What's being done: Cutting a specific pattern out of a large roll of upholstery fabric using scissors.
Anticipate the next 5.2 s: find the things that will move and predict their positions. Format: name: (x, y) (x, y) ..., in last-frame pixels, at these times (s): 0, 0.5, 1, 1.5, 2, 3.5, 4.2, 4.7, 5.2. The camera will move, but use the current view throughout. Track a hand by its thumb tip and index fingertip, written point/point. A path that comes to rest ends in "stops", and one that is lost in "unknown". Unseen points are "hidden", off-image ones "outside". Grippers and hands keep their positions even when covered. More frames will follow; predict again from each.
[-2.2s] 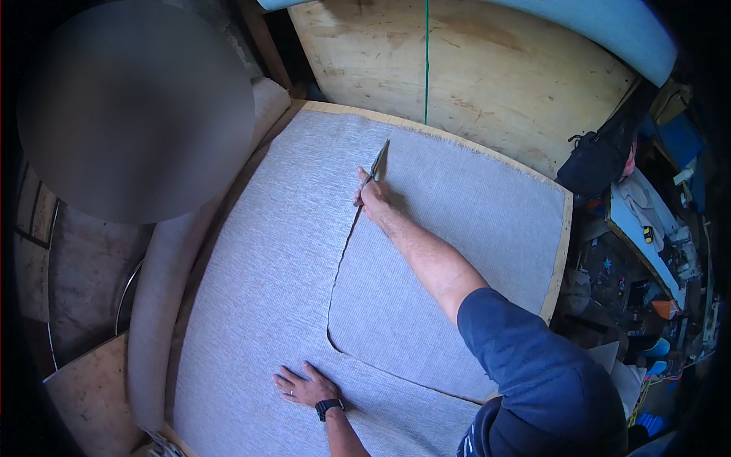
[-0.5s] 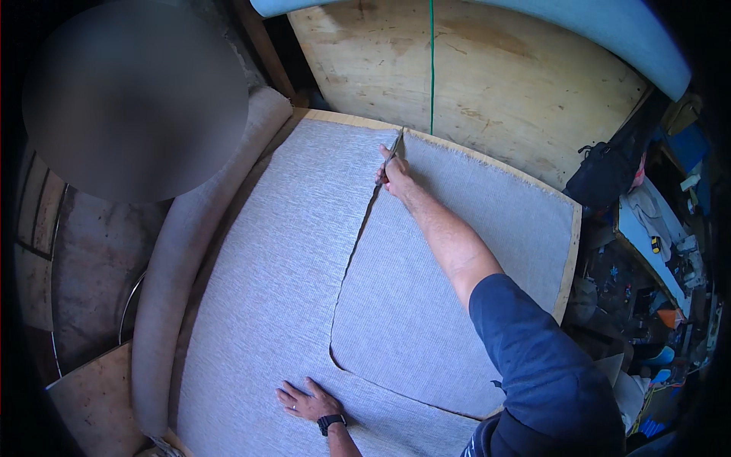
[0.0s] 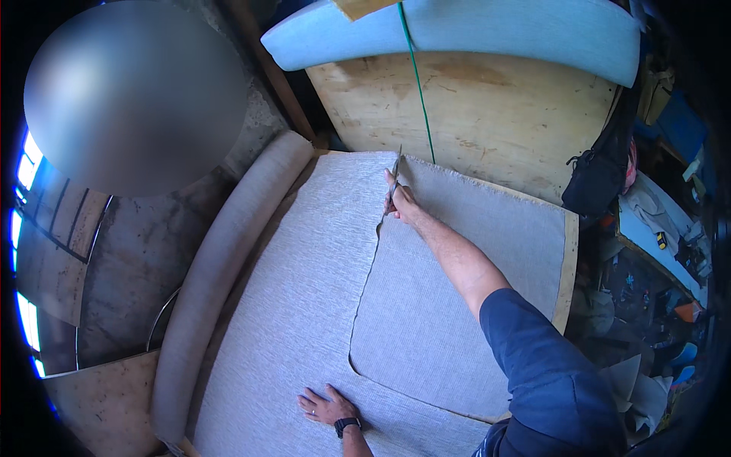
large metal scissors: (394, 181) (397, 175) (354, 446) outside stops
grey fabric template piece: (451, 297) (451, 297) (451, 297) (451, 297) (452, 298) (375, 441) hidden hidden hidden
grey fabric panel with rounded corners: hidden hidden hidden hidden hidden (557, 320) (478, 296) (547, 277) (504, 292)
right hand: (385, 171)/(388, 197) (387, 179)/(390, 199) (373, 455)/(374, 444) (478, 425)/(477, 418) (549, 237)/(551, 238) (502, 283)/(493, 268) (544, 228)/(544, 220) (587, 181)/(578, 170) (484, 165)/(477, 167)

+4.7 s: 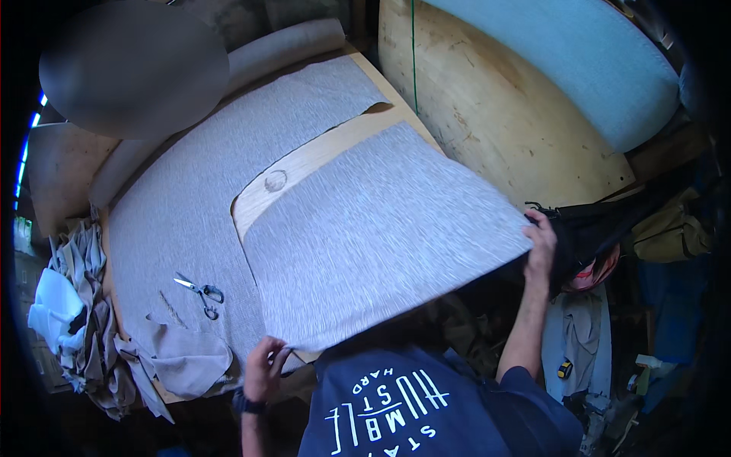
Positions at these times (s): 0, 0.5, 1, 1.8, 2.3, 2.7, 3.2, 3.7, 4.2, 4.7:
grey fabric panel with rounded corners: (377, 240) (354, 231) (357, 222) (361, 257) (360, 265) (370, 261) (365, 252) (370, 253) (372, 254) (383, 256)
left hand: (286, 350)/(283, 347) (251, 260)/(250, 261) (270, 315)/(261, 313) (269, 335)/(256, 329) (290, 350)/(280, 349) (286, 352)/(278, 353) (295, 317)/(286, 315) (300, 296)/(289, 284) (285, 278)/(277, 273) (284, 274)/(282, 273)
right hand: (524, 229)/(525, 214) (445, 138)/(440, 136) (455, 187)/(460, 187) (485, 218)/(486, 210) (464, 212)/(467, 199) (444, 189)/(450, 184) (442, 181)/(447, 163) (452, 198)/(462, 179) (460, 196)/(471, 180) (487, 192)/(491, 191)

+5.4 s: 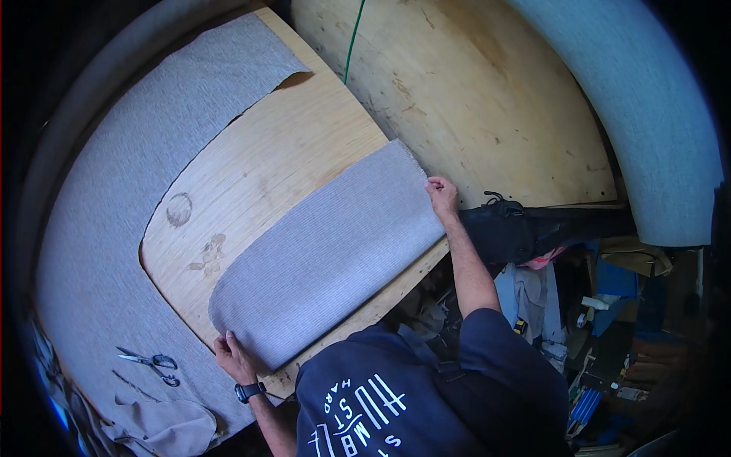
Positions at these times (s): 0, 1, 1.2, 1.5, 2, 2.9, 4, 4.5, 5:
large metal scissors: (150, 362) (150, 362) (150, 362) (150, 362) (150, 362) (150, 362) (177, 361) (290, 347) (260, 325)
grey fabric panel with rounded corners: (326, 254) (322, 262) (322, 262) (321, 261) (301, 284) (298, 280) (279, 296) (297, 266) (314, 318)
left hand: (228, 334)/(231, 339) (241, 335)/(247, 349) (242, 335)/(247, 349) (240, 336)/(247, 348) (240, 336)/(244, 347) (287, 366)/(276, 360) (269, 341)/(264, 340) (267, 357)/(267, 361) (247, 375)/(239, 379)
right hand: (424, 185)/(429, 181) (431, 176)/(436, 175) (433, 177)/(437, 176) (432, 176)/(435, 176) (290, 268)/(278, 254) (247, 321)/(226, 311) (171, 332)/(182, 337) (331, 337)/(324, 330) (302, 306)/(285, 278)

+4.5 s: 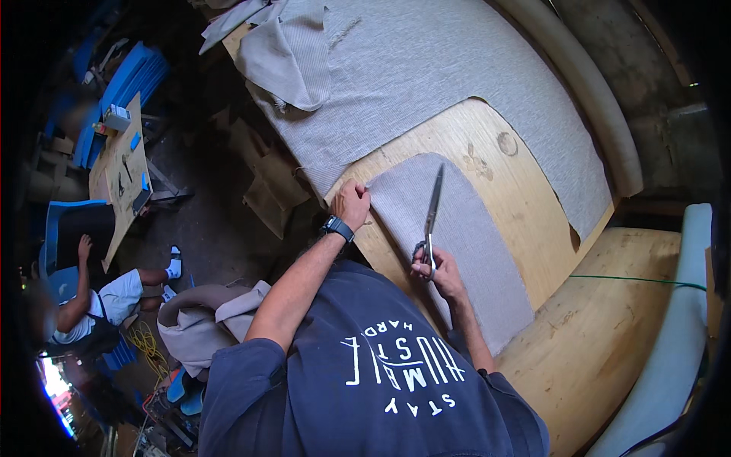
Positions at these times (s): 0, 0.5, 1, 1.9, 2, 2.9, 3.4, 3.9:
large metal scissors: (429, 226) (468, 207) (502, 195) (458, 222) (457, 223) (453, 241) (505, 276) (501, 295)
grey fabric panel with rounded corners: (463, 240) (451, 253) (412, 219) (423, 249) (423, 249) (430, 254) (366, 204) (401, 210)
left hand: (368, 192)/(360, 191) (393, 173)/(383, 162) (369, 131)/(360, 97) (417, 220)/(403, 142) (417, 221)/(404, 143) (418, 234)/(417, 165) (241, 136)/(232, 123) (289, 64)/(297, 48)
right hand: (415, 265)/(418, 258) (462, 244)/(486, 233) (490, 238)/(524, 218) (463, 260)/(492, 236) (463, 260)/(492, 239) (455, 278)/(483, 264) (485, 296)/(498, 299) (388, 281)/(400, 265)

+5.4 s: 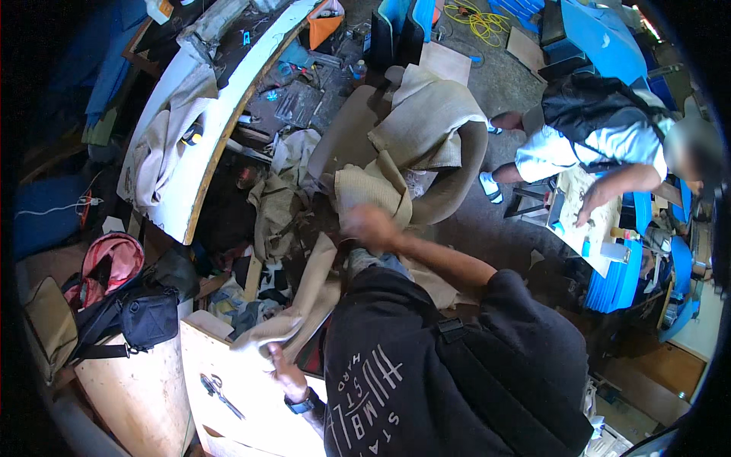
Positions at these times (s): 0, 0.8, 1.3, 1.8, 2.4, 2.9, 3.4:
grey fabric panel with rounded corners: (299, 308) (290, 331) (295, 339) (299, 318) (309, 303) (309, 306) (302, 307)
small beige shaped fabric piece: (372, 189) (361, 187) (350, 192) (362, 185) (340, 193) (375, 187) (538, 179)
left hand: (271, 346)/(262, 336) (268, 356)/(261, 353) (278, 372)/(271, 360) (276, 349)/(267, 340) (257, 263)/(254, 253) (267, 257)/(263, 244) (278, 324)/(273, 312)
right hand: (352, 235)/(351, 223) (372, 196)/(369, 191) (389, 192)/(397, 186) (376, 185)/(381, 188) (356, 195)/(360, 198) (390, 200)/(386, 195) (542, 186)/(549, 178)

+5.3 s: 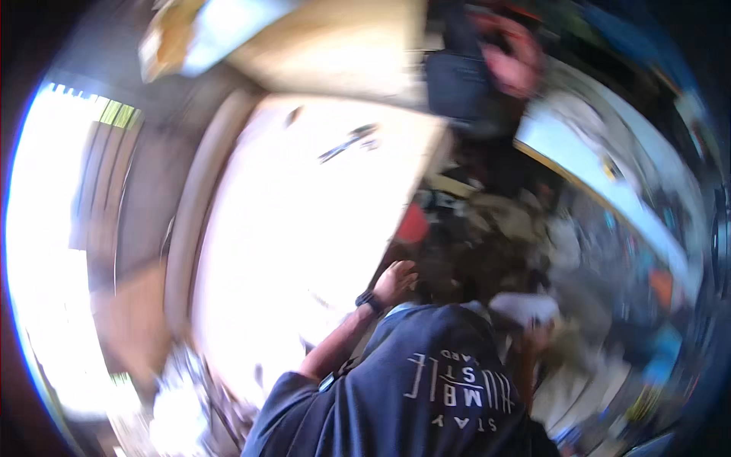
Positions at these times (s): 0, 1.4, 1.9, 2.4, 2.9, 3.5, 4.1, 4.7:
large metal scissors: (352, 141) (352, 141) (352, 141) (352, 141) (352, 141) (352, 141) (352, 141) (325, 153)
grey fabric panel with rounded corners: hidden (258, 256) (380, 112) (525, 143) (524, 136) hidden hidden hidden
small beige shaped fabric piece: (525, 308) (274, 302) (351, 182) (576, 108) (567, 106) hidden hidden hidden
large grey fabric sheet on a roll: (246, 228) (246, 228) (246, 228) (246, 228) (246, 228) (246, 228) (186, 243) (196, 308)
left hand: (414, 275)/(412, 266) (296, 292)/(296, 280) (321, 260)/(317, 253) (319, 243)/(309, 234) (320, 243)/(310, 236) (296, 312)/(280, 317) (281, 316)/(273, 314) (272, 305)/(266, 309)
right hand: (531, 320)/(548, 317) (300, 282)/(299, 289) (351, 163)/(358, 157) (538, 120)/(558, 135) (569, 165)/(570, 172) (349, 174)/(344, 163) (289, 136)/(296, 135) (332, 153)/(327, 147)

